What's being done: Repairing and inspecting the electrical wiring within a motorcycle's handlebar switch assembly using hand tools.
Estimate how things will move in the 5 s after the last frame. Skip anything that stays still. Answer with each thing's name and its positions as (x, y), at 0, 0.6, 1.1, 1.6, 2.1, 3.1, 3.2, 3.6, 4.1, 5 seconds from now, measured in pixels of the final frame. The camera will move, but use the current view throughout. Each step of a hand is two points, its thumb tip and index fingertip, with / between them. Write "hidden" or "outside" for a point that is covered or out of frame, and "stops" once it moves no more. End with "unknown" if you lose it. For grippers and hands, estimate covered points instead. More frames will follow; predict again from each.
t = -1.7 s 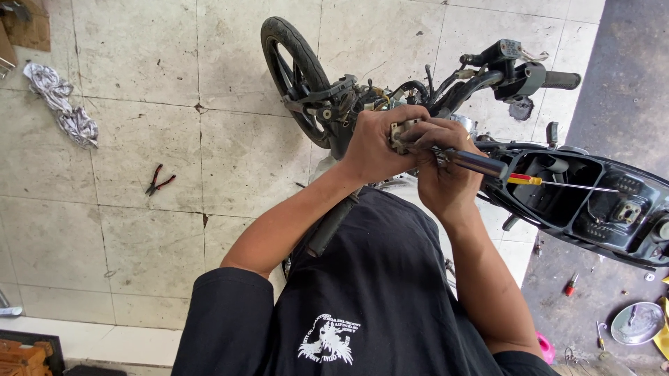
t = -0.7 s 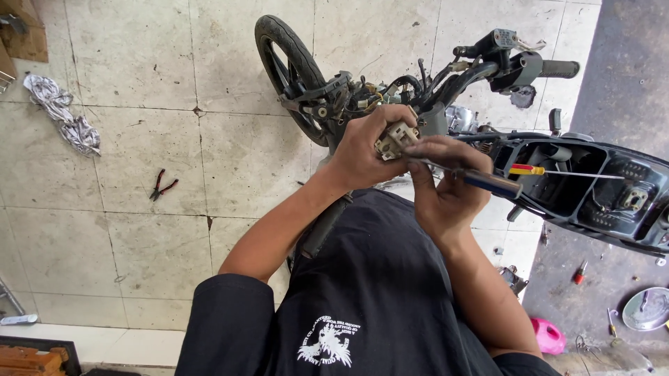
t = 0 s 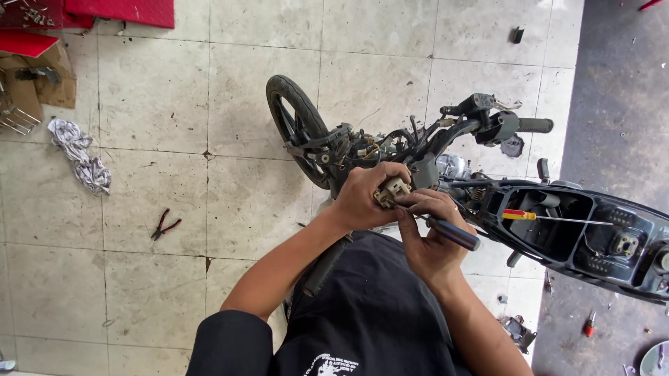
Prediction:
blue-handled screwdriver: (441, 227) (446, 218) (450, 213) (449, 212) (449, 212) (449, 207) (448, 208) (447, 205) (415, 165) (421, 162)
left hand: (417, 208)/(409, 175) (410, 203)/(413, 174) (411, 204)/(414, 179) (411, 204)/(415, 180) (410, 204)/(413, 181) (409, 202)/(412, 179) (410, 202)/(414, 179) (410, 204)/(415, 178) (408, 217)/(403, 208) (410, 219)/(397, 208)
right hand: (396, 203)/(413, 215) (397, 198)/(418, 208) (399, 197)/(420, 207) (399, 200)/(421, 206) (398, 201)/(422, 207) (394, 198)/(419, 202) (394, 199)/(420, 203) (394, 198)/(417, 201) (397, 193)/(410, 145) (401, 194)/(412, 169)

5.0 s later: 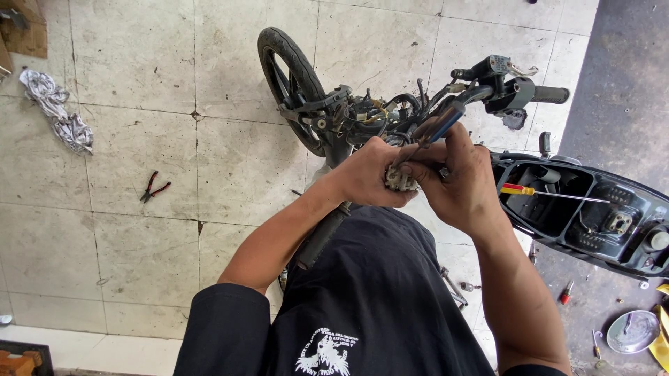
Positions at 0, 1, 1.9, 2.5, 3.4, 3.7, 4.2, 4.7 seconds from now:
blue-handled screwdriver: (432, 132) (424, 131) (410, 127) (417, 129) (406, 126) (424, 122) (436, 126) (427, 121)
white plastic handlebar switch assembly: (400, 178) (398, 177) (396, 175) (394, 175) (382, 179) (391, 179) (398, 173) (400, 167)
left hand: (415, 193)/(401, 181) (413, 189)/(401, 180) (411, 185)/(395, 178) (410, 178)/(407, 175) (396, 186)/(401, 175) (403, 188)/(405, 173) (411, 189)/(411, 168) (417, 179)/(401, 168)
right hand: (407, 166)/(422, 139) (401, 166)/(413, 135) (398, 161)/(400, 131) (404, 162)/(414, 129) (405, 159)/(413, 123) (411, 155)/(420, 127) (408, 155)/(425, 129) (403, 153)/(413, 128)

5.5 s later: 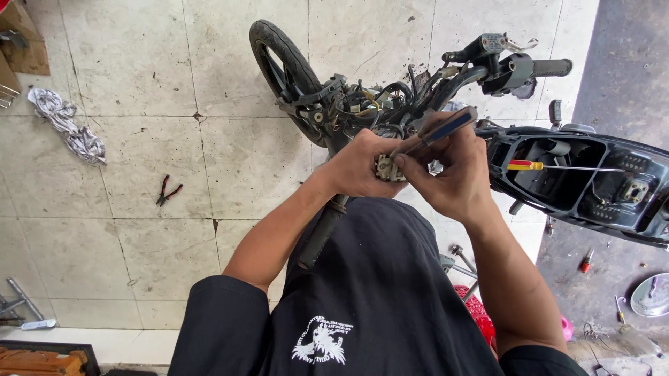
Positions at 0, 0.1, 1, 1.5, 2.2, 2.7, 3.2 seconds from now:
blue-handled screwdriver: (436, 133) (431, 138) (424, 139) (460, 156) (480, 219) (428, 200) (416, 199)
white plastic handlebar switch assembly: (389, 167) (388, 168) (388, 170) (388, 163) (418, 159) (414, 179) (422, 182)
left hand: (406, 178)/(403, 172) (406, 179)/(404, 173) (405, 184)/(404, 173) (398, 181)/(412, 152) (418, 163)/(421, 137) (404, 173)/(415, 160) (420, 188)/(422, 159)
right hand: (402, 158)/(426, 131) (401, 160)/(423, 136) (398, 166)/(412, 140) (427, 174)/(447, 154) (473, 208)/(467, 208) (422, 203)/(417, 196) (404, 206)/(405, 198)

